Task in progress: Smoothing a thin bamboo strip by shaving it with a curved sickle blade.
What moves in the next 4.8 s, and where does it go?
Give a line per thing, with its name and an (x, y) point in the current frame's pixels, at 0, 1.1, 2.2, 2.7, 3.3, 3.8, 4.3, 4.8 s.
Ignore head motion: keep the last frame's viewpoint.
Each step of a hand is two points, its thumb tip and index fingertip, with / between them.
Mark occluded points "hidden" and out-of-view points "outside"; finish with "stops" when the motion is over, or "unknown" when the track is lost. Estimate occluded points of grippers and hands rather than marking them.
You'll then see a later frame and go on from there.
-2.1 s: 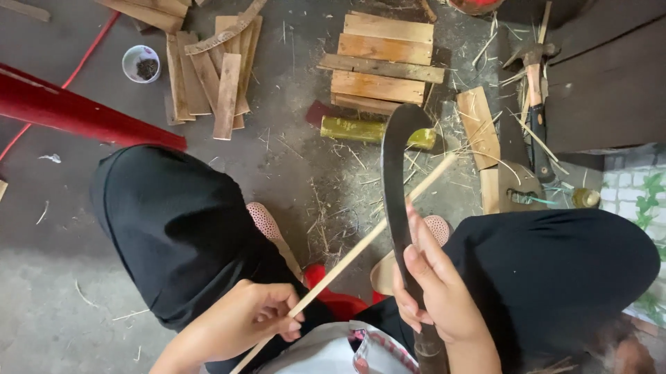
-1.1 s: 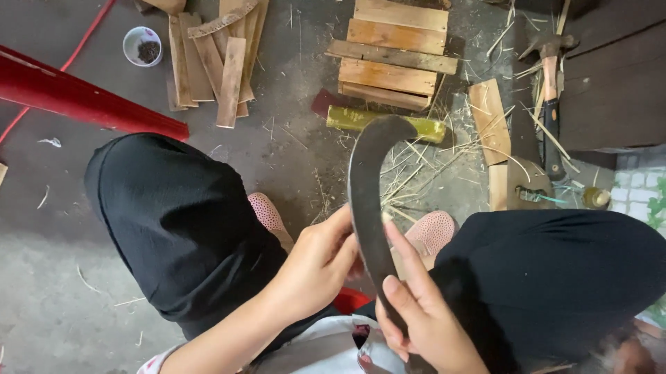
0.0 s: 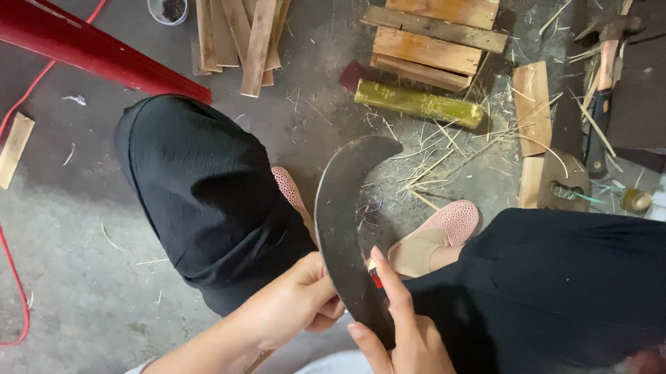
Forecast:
curved sickle blade: (341, 249) (410, 235) (333, 261) (460, 249) (352, 253) (405, 237) (431, 229) (438, 227)
thin bamboo strip: (265, 353) (287, 326) (293, 330) (290, 308) (304, 304) (332, 268) (351, 266) (334, 246)
left hand: (354, 276)/(328, 308) (336, 274)/(328, 301) (340, 287)/(326, 313) (339, 262)/(330, 286) (355, 263)/(355, 281) (356, 261)/(360, 261) (369, 247)/(373, 260) (359, 222)/(359, 230)
right hand: (359, 330)/(383, 255) (410, 313)/(427, 254) (352, 342)/(370, 268) (456, 273)/(480, 214) (365, 340)/(383, 262) (417, 282)/(401, 219) (462, 282)/(435, 324) (459, 281)/(425, 216)

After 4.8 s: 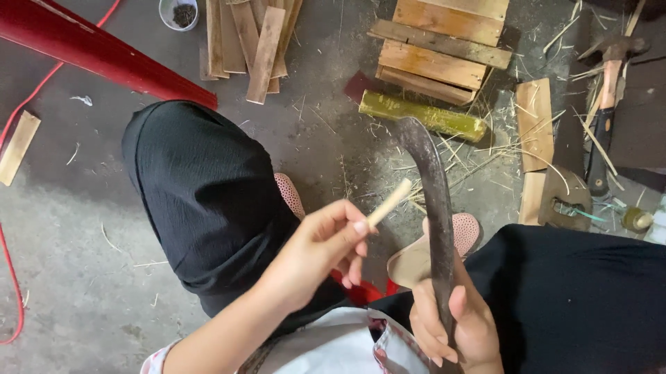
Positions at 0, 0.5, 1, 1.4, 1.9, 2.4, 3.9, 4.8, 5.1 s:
curved sickle blade: (441, 234) (409, 242) (414, 237) (439, 235) (434, 226) (436, 225) (387, 228) (320, 252) (335, 244)
thin bamboo strip: (338, 249) (350, 257) (344, 247) (336, 242) (347, 265) (350, 264) (274, 298) (274, 282) (274, 277)
left hand: (363, 226)/(363, 234) (377, 236)/(380, 246) (370, 232)/(374, 233) (362, 223)/(365, 216) (374, 248)/(384, 259) (374, 246)/(386, 259) (356, 254)/(372, 236) (356, 239)/(361, 208) (355, 220)/(359, 197)
right hand: (461, 287)/(428, 222) (425, 295)/(410, 218) (423, 276)/(414, 213) (445, 283)/(443, 211) (443, 281)/(435, 209) (447, 285)/(439, 207) (392, 286)/(418, 215) (349, 334)/(348, 264) (362, 340)/(364, 265)

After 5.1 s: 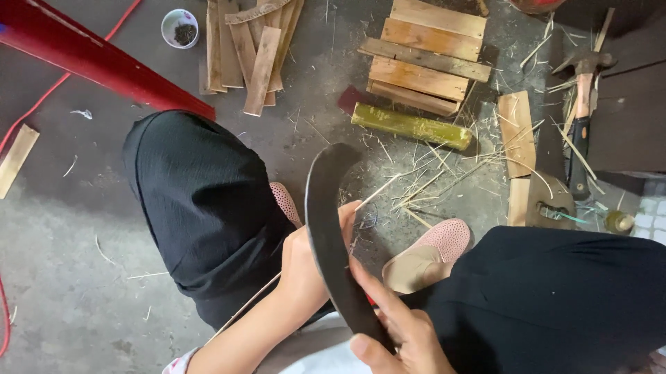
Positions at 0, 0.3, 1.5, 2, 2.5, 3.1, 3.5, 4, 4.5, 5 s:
curved sickle blade: (330, 249) (469, 235) (490, 231) (436, 223) (418, 220) (416, 220) (441, 216) (401, 225) (419, 222) (420, 225)
thin bamboo strip: (271, 283) (333, 257) hidden (287, 204) (301, 224) (326, 218) (299, 246) (285, 273) (287, 280) (316, 280)
left hand: (349, 226)/(352, 204) (374, 253)/(376, 205) outside (131, 204)/(131, 199) (106, 225)/(21, 232) (320, 234)/(331, 207) (291, 255)/(297, 255) (353, 257)/(360, 209) (354, 251)/(373, 230) (370, 248)/(392, 218)
right hand: (357, 343)/(358, 270) (459, 325)/(464, 239) (494, 255)/(476, 201) (455, 246)/(412, 201) (433, 239)/(409, 195) (429, 252)/(408, 194) (455, 259)/(428, 199) (413, 258)/(395, 200) (431, 274)/(424, 206) (427, 281)/(425, 213)

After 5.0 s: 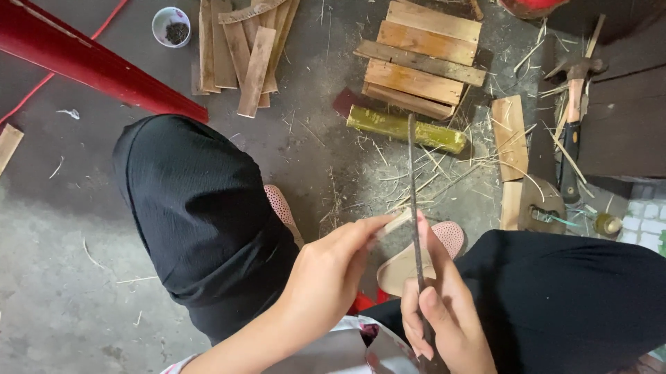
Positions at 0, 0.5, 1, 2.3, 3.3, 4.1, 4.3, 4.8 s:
curved sickle blade: (416, 231) (393, 232) (365, 239) (336, 260) (343, 257) (412, 235) (397, 235) (358, 247)
thin bamboo strip: (312, 286) (325, 284) (312, 295) (279, 362) (276, 362) (282, 342) (282, 343) (281, 350)
left hand: (366, 253)/(388, 224) (374, 242)/(382, 232) (370, 235)/(381, 249) (340, 269)/(346, 300) (350, 263)/(352, 286) (374, 231)/(373, 255) (380, 234)/(378, 245) (364, 255)/(362, 281)
right hand: (423, 287)/(420, 218) (401, 291)/(410, 220) (367, 304)/(397, 236) (351, 320)/(366, 255) (359, 320)/(378, 252) (424, 266)/(401, 216) (407, 270)/(398, 219) (372, 314)/(402, 246)

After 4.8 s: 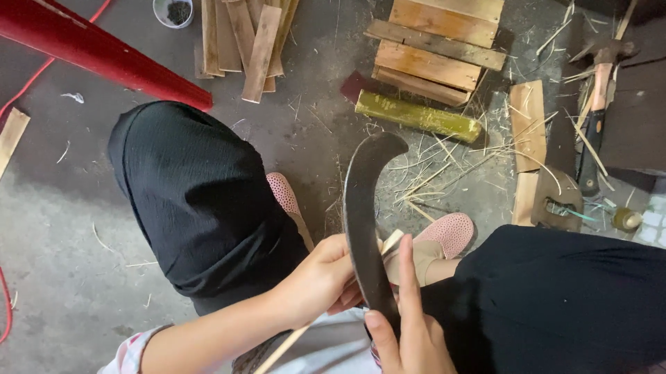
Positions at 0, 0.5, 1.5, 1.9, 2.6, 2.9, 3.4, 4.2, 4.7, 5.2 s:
curved sickle blade: (363, 244) (350, 249) (363, 245) (347, 252) (428, 259) (383, 249) (362, 248) (347, 256) (546, 266) (356, 256)
thin bamboo strip: (283, 348) (273, 369) (251, 372) (294, 344) (282, 323) (289, 320) (300, 314) (290, 325) (264, 331) (150, 356)
left hand: (369, 253)/(367, 280) (350, 270)/(355, 292) (358, 269)/(370, 268) (349, 281)/(358, 294) (347, 263)/(345, 266) (353, 266)/(348, 269) (353, 272)/(366, 269) (346, 292)/(356, 289) (332, 304)/(336, 305) (340, 285)/(349, 271)
right hand: (376, 313)/(410, 244) (366, 316)/(391, 248) (375, 331)/(392, 254) (361, 333)/(381, 261) (433, 309)/(437, 244) (395, 322)/(401, 251) (374, 337)/(389, 264) (360, 343)/(383, 272) (528, 274)/(549, 219) (373, 350)/(384, 272)

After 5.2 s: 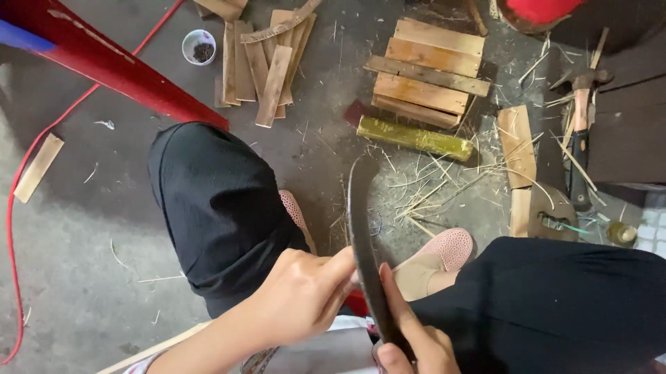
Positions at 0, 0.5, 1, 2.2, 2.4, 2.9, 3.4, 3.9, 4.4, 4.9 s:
curved sickle blade: (364, 260) (353, 262) (339, 248) (429, 240) (428, 238) (445, 231) (455, 233) (476, 232) (473, 242) (545, 236)
thin bamboo strip: (182, 338) (287, 314) (292, 302) (202, 258) (202, 263) (191, 276) (226, 184) (243, 183) (67, 307) (343, 260)
left hand: (350, 281)/(359, 267) (350, 289)/(358, 283) (346, 285)/(354, 284) (399, 237)/(381, 226) (396, 241)/(379, 223) (371, 253)/(379, 229) (404, 293)/(428, 264) (162, 179)/(171, 156) (67, 274)/(67, 238) (338, 269)/(356, 255)
right hand: (382, 348)/(391, 276) (369, 352)/(385, 281) (371, 328)/(376, 262) (444, 271)/(416, 222) (443, 267)/(419, 222) (457, 268)/(416, 219) (427, 293)/(432, 226) (440, 309)/(448, 231) (453, 274)/(449, 220) (559, 302)/(497, 221)

